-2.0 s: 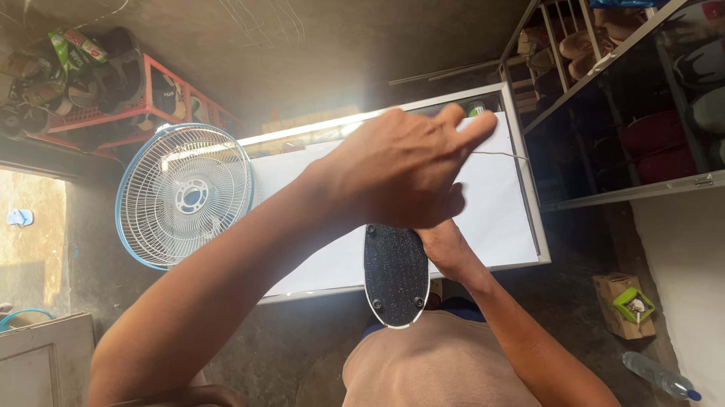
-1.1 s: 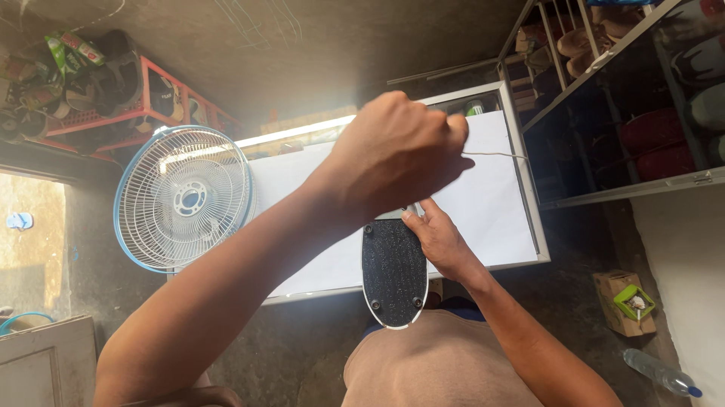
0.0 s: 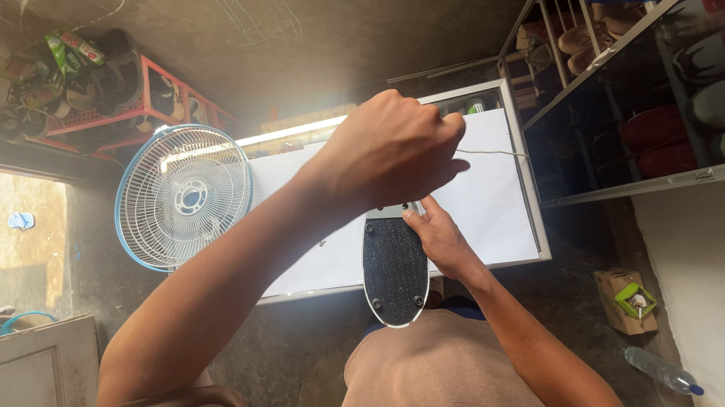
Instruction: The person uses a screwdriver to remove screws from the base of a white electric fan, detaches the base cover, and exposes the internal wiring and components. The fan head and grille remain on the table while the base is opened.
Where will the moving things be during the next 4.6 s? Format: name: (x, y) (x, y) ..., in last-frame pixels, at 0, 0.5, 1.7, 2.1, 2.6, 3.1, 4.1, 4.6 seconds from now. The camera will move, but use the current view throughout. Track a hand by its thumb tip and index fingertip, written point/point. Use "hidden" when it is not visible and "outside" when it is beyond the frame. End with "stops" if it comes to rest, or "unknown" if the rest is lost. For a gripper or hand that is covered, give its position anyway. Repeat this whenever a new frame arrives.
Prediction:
dark-handled screwdriver: hidden (436, 153) (267, 251) (274, 260) (288, 268) (303, 270) (311, 261) (317, 255)
small grey cover plate: (392, 210) (392, 208) (395, 194) stops
screw with black rubber foot: (370, 230) (370, 229) (375, 230) (381, 230) stops
left hand: (450, 172)/(425, 144) (444, 165)/(437, 129) (246, 244)/(245, 244) (256, 260)/(256, 260) (277, 280)/(275, 266) (296, 282)/(294, 266) (304, 288)/(308, 244) (330, 265)/(328, 240)
right hand: (408, 212)/(399, 200) (408, 210)/(397, 191) (408, 213)/(403, 186) stops

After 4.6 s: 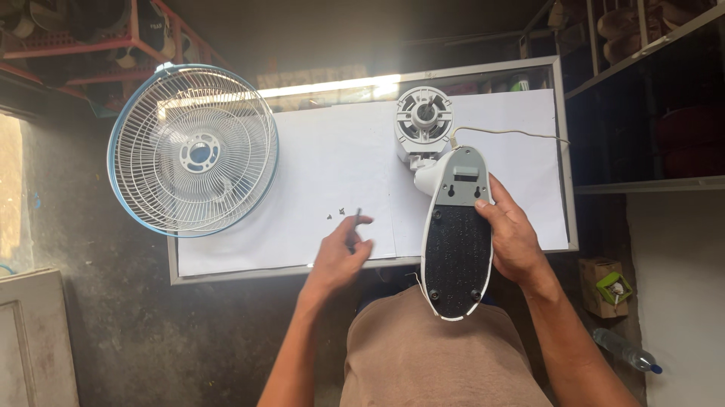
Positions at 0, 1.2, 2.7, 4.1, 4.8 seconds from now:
white fan body with black-bottomed base: (454, 215) (466, 230) (444, 206) (445, 210) (447, 212)
dark-handled screwdriver: (353, 232) (435, 207) (308, 197) (366, 199) (386, 302)
small grey cover plate: (464, 177) (478, 175) (314, 173) (326, 156) (326, 156)
screw with black rubber foot: (437, 215) hidden (436, 211) (425, 210) (424, 209)
left hand: (369, 244)/(366, 216) (461, 200)/(460, 194) (325, 190)/(315, 184) (376, 210)/(372, 191) (404, 308)/(381, 279)
right hand: (479, 203)/(470, 170) (492, 216)/(481, 174) (458, 211)/(458, 170) (460, 220)/(464, 167) (462, 233)/(466, 165)

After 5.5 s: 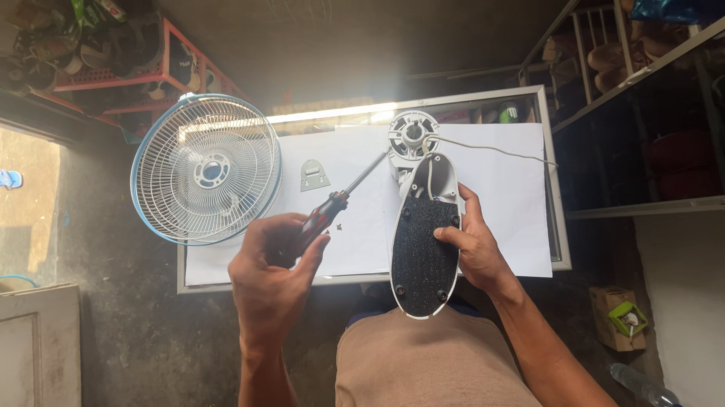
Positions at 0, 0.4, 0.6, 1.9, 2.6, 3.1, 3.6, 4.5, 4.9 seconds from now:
white fan body with black-bottomed base: (426, 219) (429, 218) (427, 216) (424, 225) (425, 244) (425, 241) (425, 220) stops
dark-handled screwdriver: (334, 206) (347, 192) (372, 182) (423, 198) hidden hidden hidden hidden hidden
left hand: (324, 239)/(297, 217) (346, 195)/(323, 164) (374, 189)/(351, 136) (432, 212)/(454, 171) (437, 201)/(433, 182) (438, 204)/(426, 186) (433, 195)/(409, 174) (438, 186)/(419, 145) (441, 194)/(421, 154)

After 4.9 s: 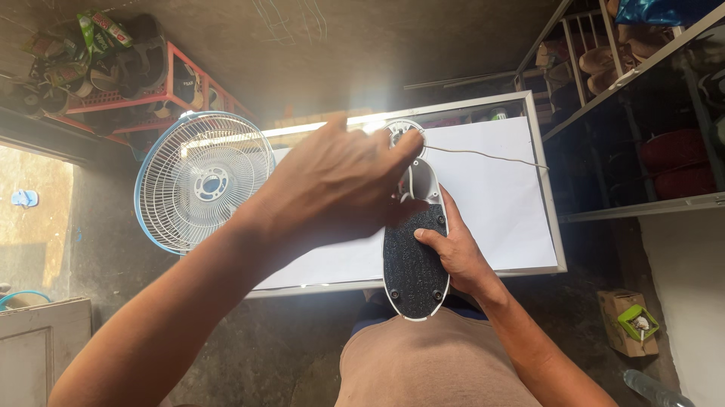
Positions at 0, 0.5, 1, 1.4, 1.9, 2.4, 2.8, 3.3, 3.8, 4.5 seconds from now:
left hand: (414, 201)/(394, 163) (413, 202)/(399, 170) (419, 203)/(391, 165) (411, 183)/(380, 158) (413, 193)/(398, 144) (412, 198)/(405, 166) (418, 203)/(398, 167) (417, 210)/(389, 173) (418, 202)/(408, 165) (416, 200)/(401, 158)

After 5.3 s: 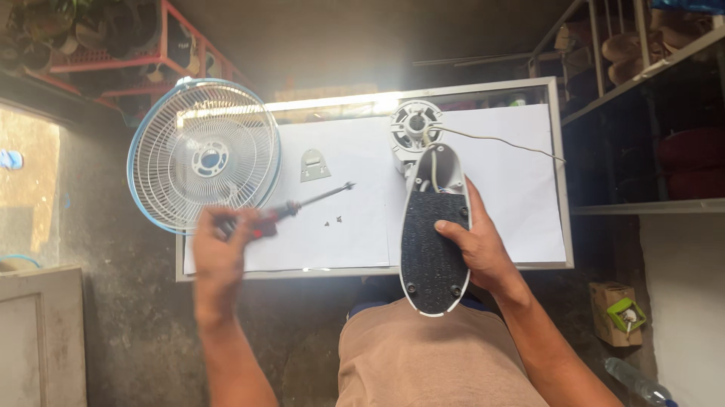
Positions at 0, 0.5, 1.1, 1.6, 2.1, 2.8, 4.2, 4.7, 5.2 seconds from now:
white fan body with black-bottomed base: (433, 216) (429, 214) (430, 214) (430, 215) (427, 216) (429, 216) (434, 222) (428, 276) (430, 246)
dark-handled screwdriver: (283, 211) (291, 251) (308, 245) (306, 242) (306, 235) (307, 218) (464, 201) hidden hidden
screw with black rubber foot: (350, 185) (308, 215) (309, 218) (303, 224) (308, 232) hidden hidden hidden hidden
left hand: (254, 214)/(244, 213) (280, 264)/(281, 258) (309, 265)/(300, 251) (314, 267)/(298, 240) (310, 266)/(301, 231) (313, 240)/(307, 209) (435, 190)/(410, 205) (455, 210)/(450, 208) (510, 196)/(504, 184)
right hand: (438, 226)/(452, 175) (433, 227)/(446, 178) (436, 228)/(449, 180) (436, 227)/(449, 181) (434, 228)/(448, 182) (440, 234)/(450, 181) (441, 226)/(448, 180) (437, 230)/(427, 215) (441, 228)/(428, 219)

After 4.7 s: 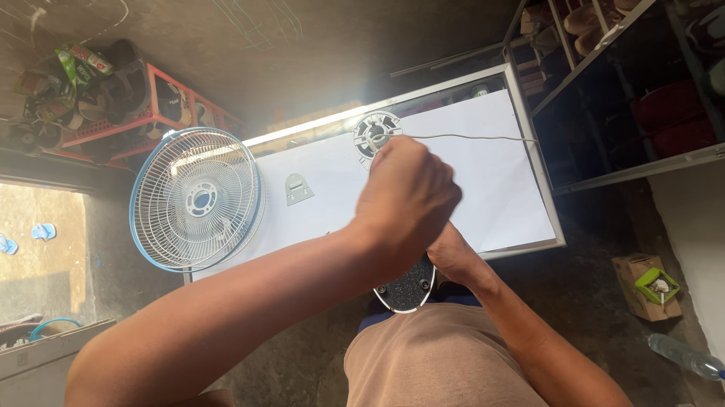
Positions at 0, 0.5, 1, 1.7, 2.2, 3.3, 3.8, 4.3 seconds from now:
white fan body with black-bottomed base: (404, 277) (402, 247) (402, 243) (398, 243) (398, 236) (400, 233) (399, 235) (399, 245)
left hand: (396, 211)/(385, 211) (446, 188)/(438, 178) (430, 193)/(445, 166) (448, 199)/(433, 162) (453, 182)/(423, 154) (448, 177)/(421, 153) (450, 183)/(422, 152) (450, 185)/(452, 134)
right hand: (404, 231)/(396, 218) (408, 229)/(398, 221) (410, 226)/(411, 197) (406, 225)/(402, 211) (407, 226)/(406, 198) (409, 227)/(408, 192) (406, 225)/(405, 201) (403, 222)/(401, 196)

